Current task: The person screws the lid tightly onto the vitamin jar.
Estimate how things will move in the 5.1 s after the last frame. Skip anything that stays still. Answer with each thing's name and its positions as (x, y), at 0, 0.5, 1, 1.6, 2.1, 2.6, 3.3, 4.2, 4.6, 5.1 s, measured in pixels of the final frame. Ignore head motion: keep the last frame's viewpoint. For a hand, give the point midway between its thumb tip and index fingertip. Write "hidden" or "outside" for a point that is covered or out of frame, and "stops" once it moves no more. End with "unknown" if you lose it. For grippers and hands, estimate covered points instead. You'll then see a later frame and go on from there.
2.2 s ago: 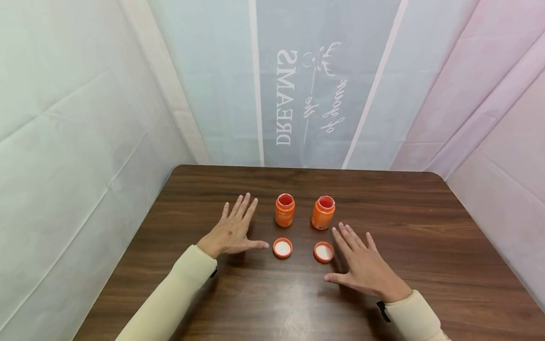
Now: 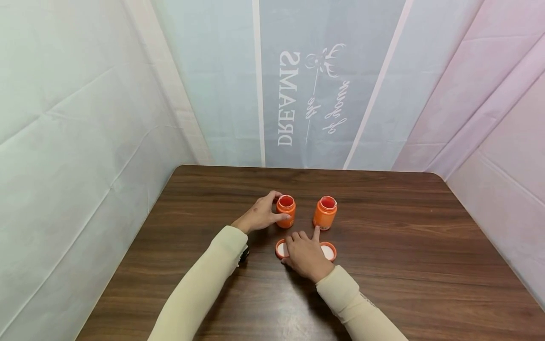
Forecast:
orange vitamin jar: (286, 212) (283, 217) (280, 227) (279, 233) (280, 234) (282, 234) stops
orange jar lid: (284, 249) (290, 249) (298, 239) (299, 233) stops
left hand: (290, 208) (289, 214) (286, 226) (286, 232) (290, 235) (294, 238) (298, 238) stops
right hand: (289, 254) (295, 255) (302, 243) (302, 237) stops

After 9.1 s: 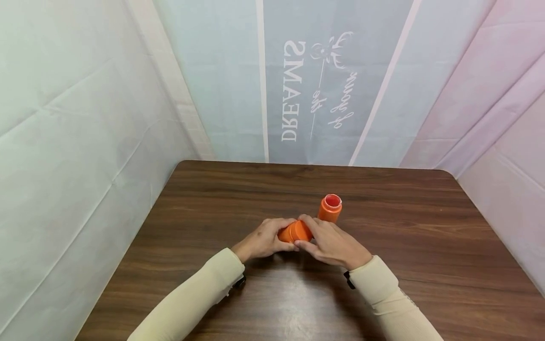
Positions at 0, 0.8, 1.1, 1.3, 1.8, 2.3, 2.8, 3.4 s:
orange vitamin jar: (288, 233) (289, 235) (287, 233) (282, 230) (277, 219) (275, 212) stops
orange jar lid: (302, 231) (301, 231) (293, 226) (284, 220) (277, 207) (274, 200) stops
left hand: (305, 239) (300, 240) (295, 236) (289, 231) (280, 219) (277, 212) (277, 211) (269, 221)
right hand: (301, 236) (302, 238) (294, 232) (287, 227) (280, 211) (278, 205) (277, 204) (290, 209)

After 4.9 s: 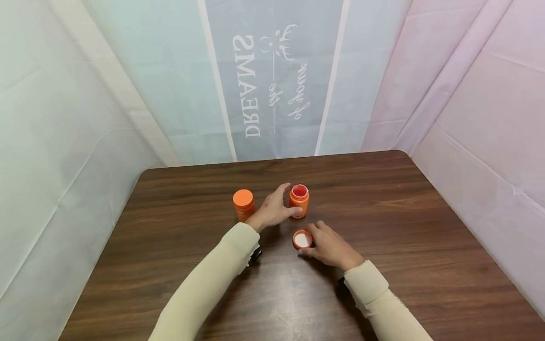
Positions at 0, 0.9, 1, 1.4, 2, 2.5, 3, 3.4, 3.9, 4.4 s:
orange vitamin jar: (299, 202) (294, 206) (292, 208) (286, 215) (281, 217) stops
orange jar lid: (302, 240) (308, 239) (310, 238) (308, 235) (307, 225) (306, 219) (304, 217) (301, 214) (296, 212) (293, 214)
left hand: (300, 196) (299, 201) (298, 203) (292, 210) (288, 215) (288, 217) (290, 217) stops
right hand: (307, 245) (316, 246) (317, 246) (313, 241) (312, 231) (308, 221) (306, 220) (303, 217) (301, 217) (297, 217)

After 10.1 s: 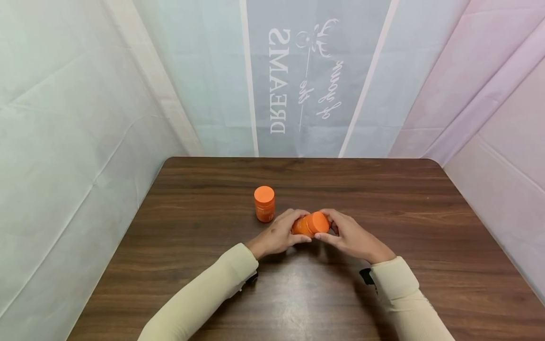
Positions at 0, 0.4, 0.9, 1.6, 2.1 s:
orange vitamin jar: (304, 226) (309, 222) (313, 227) (321, 219) (321, 213)
orange jar lid: (319, 223) (317, 216) (317, 215) (323, 207) (324, 201)
left hand: (317, 229) (315, 224) (318, 226) (322, 219) (322, 213)
right hand: (319, 228) (318, 223) (322, 220) (329, 212) (330, 206)

